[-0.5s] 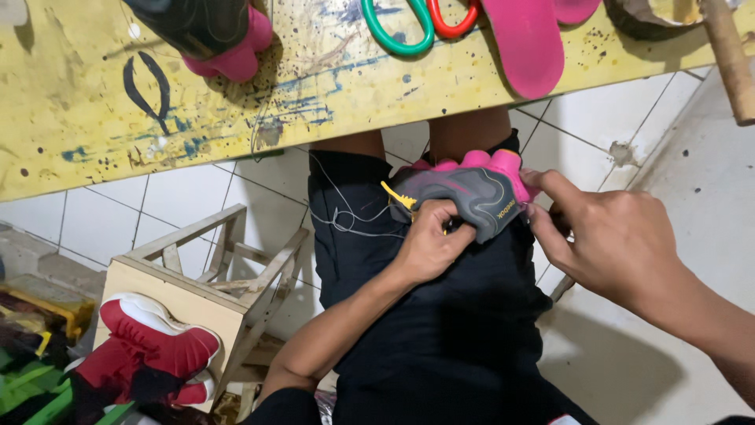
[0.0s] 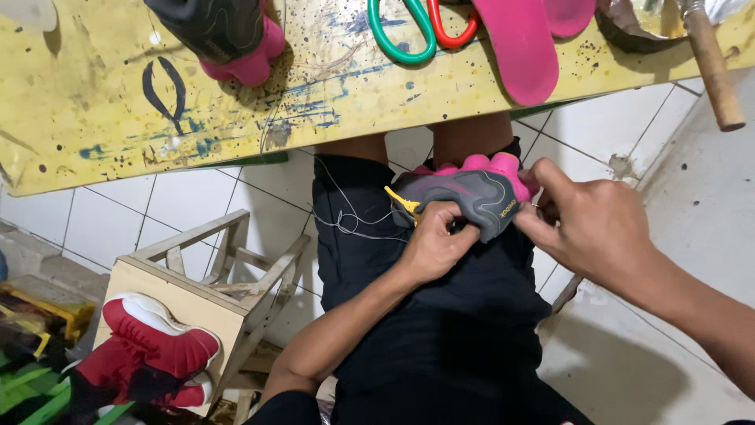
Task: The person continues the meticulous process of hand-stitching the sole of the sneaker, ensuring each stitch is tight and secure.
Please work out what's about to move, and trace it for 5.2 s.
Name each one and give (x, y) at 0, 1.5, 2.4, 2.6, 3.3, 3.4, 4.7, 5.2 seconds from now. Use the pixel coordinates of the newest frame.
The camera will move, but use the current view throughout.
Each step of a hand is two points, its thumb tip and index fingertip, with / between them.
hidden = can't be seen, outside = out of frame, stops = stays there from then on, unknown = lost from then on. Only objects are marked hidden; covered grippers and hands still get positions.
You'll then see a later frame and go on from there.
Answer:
grey and pink sneaker with yellow laces: (466, 195) (473, 193) (479, 179) (479, 180) (476, 179) (474, 179) (468, 178) (474, 180)
small stitching awl: (543, 209) hidden hidden (610, 167) (612, 231) (614, 261) hidden hidden
left hand: (479, 223)/(492, 225) (488, 229)/(500, 205) (488, 212)/(493, 199) (467, 194)/(472, 191) (450, 200)/(434, 215) (449, 201)/(432, 215) (448, 196)/(435, 214) (455, 198)/(438, 220)
right hand: (526, 206)/(536, 178) (537, 209)/(546, 192) (536, 178)/(553, 181) (579, 177)/(616, 169) (579, 207)/(563, 212) (585, 258)/(561, 201) (560, 245)/(565, 259) (564, 202)/(561, 165)

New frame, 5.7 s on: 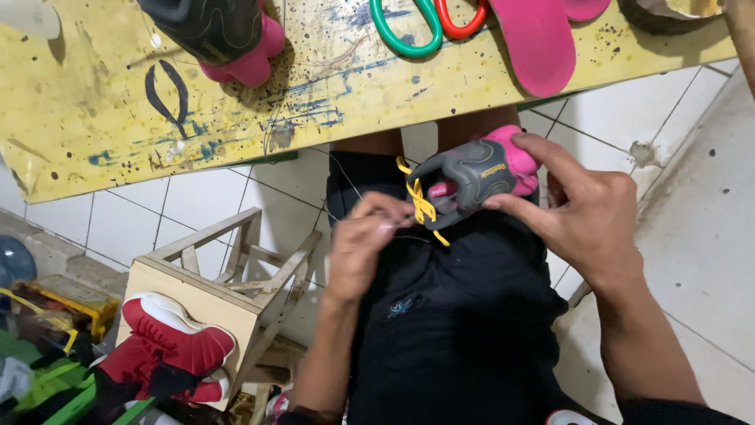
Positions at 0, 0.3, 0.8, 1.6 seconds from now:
left hand: (384, 223)/(402, 226) (309, 228)/(321, 219) (411, 195)/(424, 215) (460, 191)/(474, 178)
right hand: (484, 205)/(519, 142) (488, 198)/(536, 131) (514, 244)/(526, 212) (493, 195)/(543, 196)

